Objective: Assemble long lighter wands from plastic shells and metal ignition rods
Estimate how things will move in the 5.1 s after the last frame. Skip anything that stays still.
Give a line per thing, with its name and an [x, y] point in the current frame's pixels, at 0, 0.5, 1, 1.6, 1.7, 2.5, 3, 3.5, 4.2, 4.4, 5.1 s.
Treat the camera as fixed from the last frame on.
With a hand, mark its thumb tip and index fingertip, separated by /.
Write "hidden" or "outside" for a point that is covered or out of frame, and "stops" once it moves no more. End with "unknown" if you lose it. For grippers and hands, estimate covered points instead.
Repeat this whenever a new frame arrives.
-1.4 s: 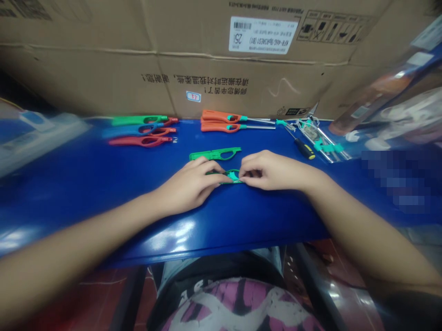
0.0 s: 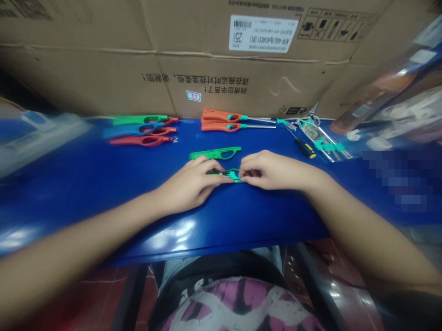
green plastic shell half: [215, 154] [215, 154] [216, 153] [230, 156] [232, 154] [238, 150] [226, 167] [225, 176] stops
left hand: [217, 182]/[235, 182] [216, 182]/[235, 182] [221, 183]/[232, 176] [221, 184]/[231, 177] [221, 184]/[231, 177] [222, 182]/[232, 173] [216, 174]/[227, 162] [219, 183]/[227, 173] [218, 182]/[225, 174] stops
right hand: [248, 179]/[243, 185] [246, 179]/[244, 185] [243, 161]/[233, 161] [247, 167]/[248, 164] [249, 167]/[249, 165] [255, 151]/[247, 145] [237, 167]/[230, 161] [236, 184]/[233, 173] stops

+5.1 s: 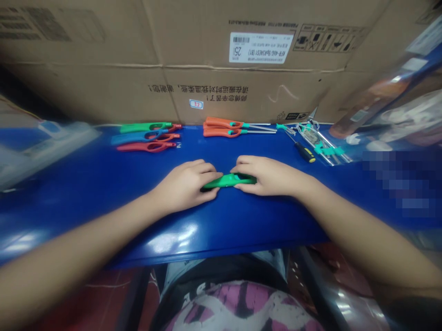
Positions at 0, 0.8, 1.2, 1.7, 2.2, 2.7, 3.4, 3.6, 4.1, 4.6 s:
green lighter body with metal rod: [228, 183] [229, 173] [228, 169] [226, 178] [226, 175] [228, 172] [226, 165] [224, 162] [223, 166] [223, 173]
green plastic shell half: [227, 180] [226, 172] [225, 168] [223, 178] [223, 175] [224, 172] [222, 165] [220, 163] [218, 167] [219, 174]
left hand: [217, 188]/[223, 178] [217, 180]/[219, 175] [218, 168]/[215, 176] [224, 184]/[227, 177] [221, 185]/[224, 178] [219, 182]/[222, 175] [210, 172]/[214, 164] [210, 172]/[213, 163] [217, 176]/[213, 178] [216, 183]/[216, 181]
right hand: [238, 186]/[232, 179] [241, 180]/[241, 177] [241, 168]/[240, 167] [233, 181]/[227, 179] [242, 178]/[240, 179] [246, 175]/[251, 176] [266, 162]/[263, 156] [263, 159]/[263, 159] [245, 166]/[240, 164] [242, 172]/[243, 174]

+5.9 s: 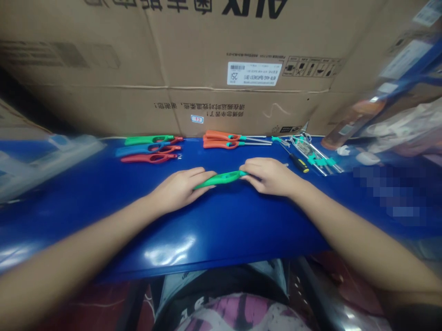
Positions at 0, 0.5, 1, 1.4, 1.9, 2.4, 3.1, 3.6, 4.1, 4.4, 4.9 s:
green lighter body with metal rod: [224, 178] [225, 173] [227, 179] [229, 180] [234, 183] [228, 184] [229, 184] [246, 199] [239, 193] stops
green plastic shell half: [221, 178] [222, 172] [224, 179] [225, 180] [230, 182] [225, 184] [227, 184] [243, 198] [236, 193] stops
black and yellow screwdriver: [298, 162] [298, 162] [298, 162] [288, 149] [258, 133] [203, 142] [202, 142] [246, 153] [250, 161] stops
small silver screw: hidden hidden hidden hidden hidden hidden [180, 148] [214, 161] [225, 185] [223, 188] [222, 190]
left hand: [213, 188]/[218, 176] [214, 182]/[214, 172] [213, 187]/[213, 176] [212, 188]/[215, 179] [214, 191]/[219, 182] [215, 192]/[219, 183] [215, 192]/[220, 183] [225, 211]/[233, 196] [224, 206]/[230, 192] [227, 201]/[228, 187] [224, 194]/[226, 195]
right hand: [242, 177]/[241, 178] [245, 173]/[245, 172] [254, 178]/[248, 177] [285, 161]/[289, 153] [264, 137]/[263, 140] [202, 143]/[204, 149] [208, 141]/[209, 147] [250, 143]/[252, 148] [253, 147]/[252, 154] [251, 147]/[251, 154] [250, 141]/[250, 154]

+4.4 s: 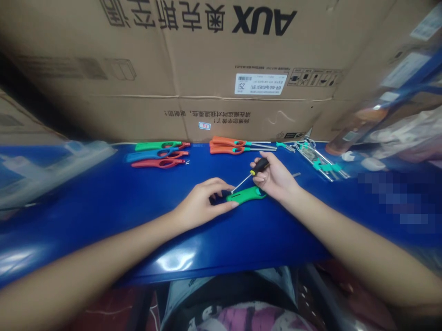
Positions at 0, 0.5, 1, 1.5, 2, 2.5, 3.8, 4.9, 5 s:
right hand: [258, 152]/[258, 159] [258, 147]/[258, 159] [260, 141]/[260, 158] [265, 144]/[260, 157] [258, 171]/[269, 138] [248, 180]/[261, 150] [245, 181]/[258, 152] [242, 182]/[250, 154] [246, 180]/[248, 149]

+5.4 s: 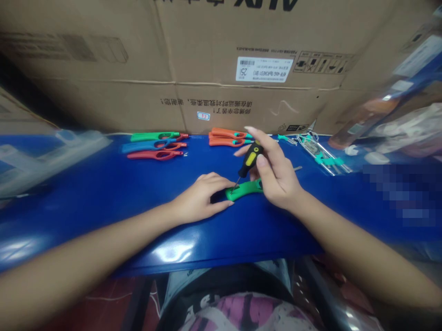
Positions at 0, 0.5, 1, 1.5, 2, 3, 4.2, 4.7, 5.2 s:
black and yellow screwdriver: [250, 160] [248, 162] [253, 168] [251, 163] [248, 160] [253, 167] [250, 172] [253, 166] [254, 165]
right hand: [253, 165]/[246, 133] [252, 167]/[245, 138] [248, 174]/[244, 148] [261, 163]/[244, 139] [254, 162]/[242, 137] [251, 170]/[242, 149] [260, 173]/[238, 155] [252, 169]/[243, 145] [247, 169]/[243, 150]

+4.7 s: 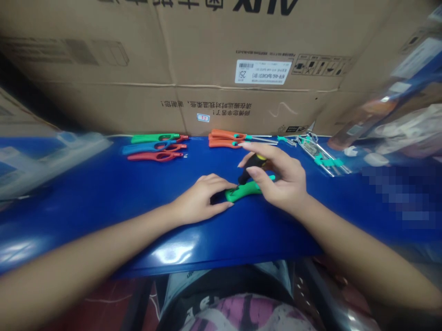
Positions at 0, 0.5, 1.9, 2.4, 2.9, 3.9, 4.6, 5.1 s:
black and yellow screwdriver: [252, 167] [253, 167] [249, 166] [246, 166] [243, 169] [248, 169] [243, 169] [252, 164]
right hand: [251, 170]/[242, 147] [246, 171]/[242, 152] [245, 172]/[237, 143] [246, 173]/[234, 144] [244, 174]/[231, 153] [239, 177]/[234, 154] [240, 176]/[230, 155] [242, 169]/[238, 148]

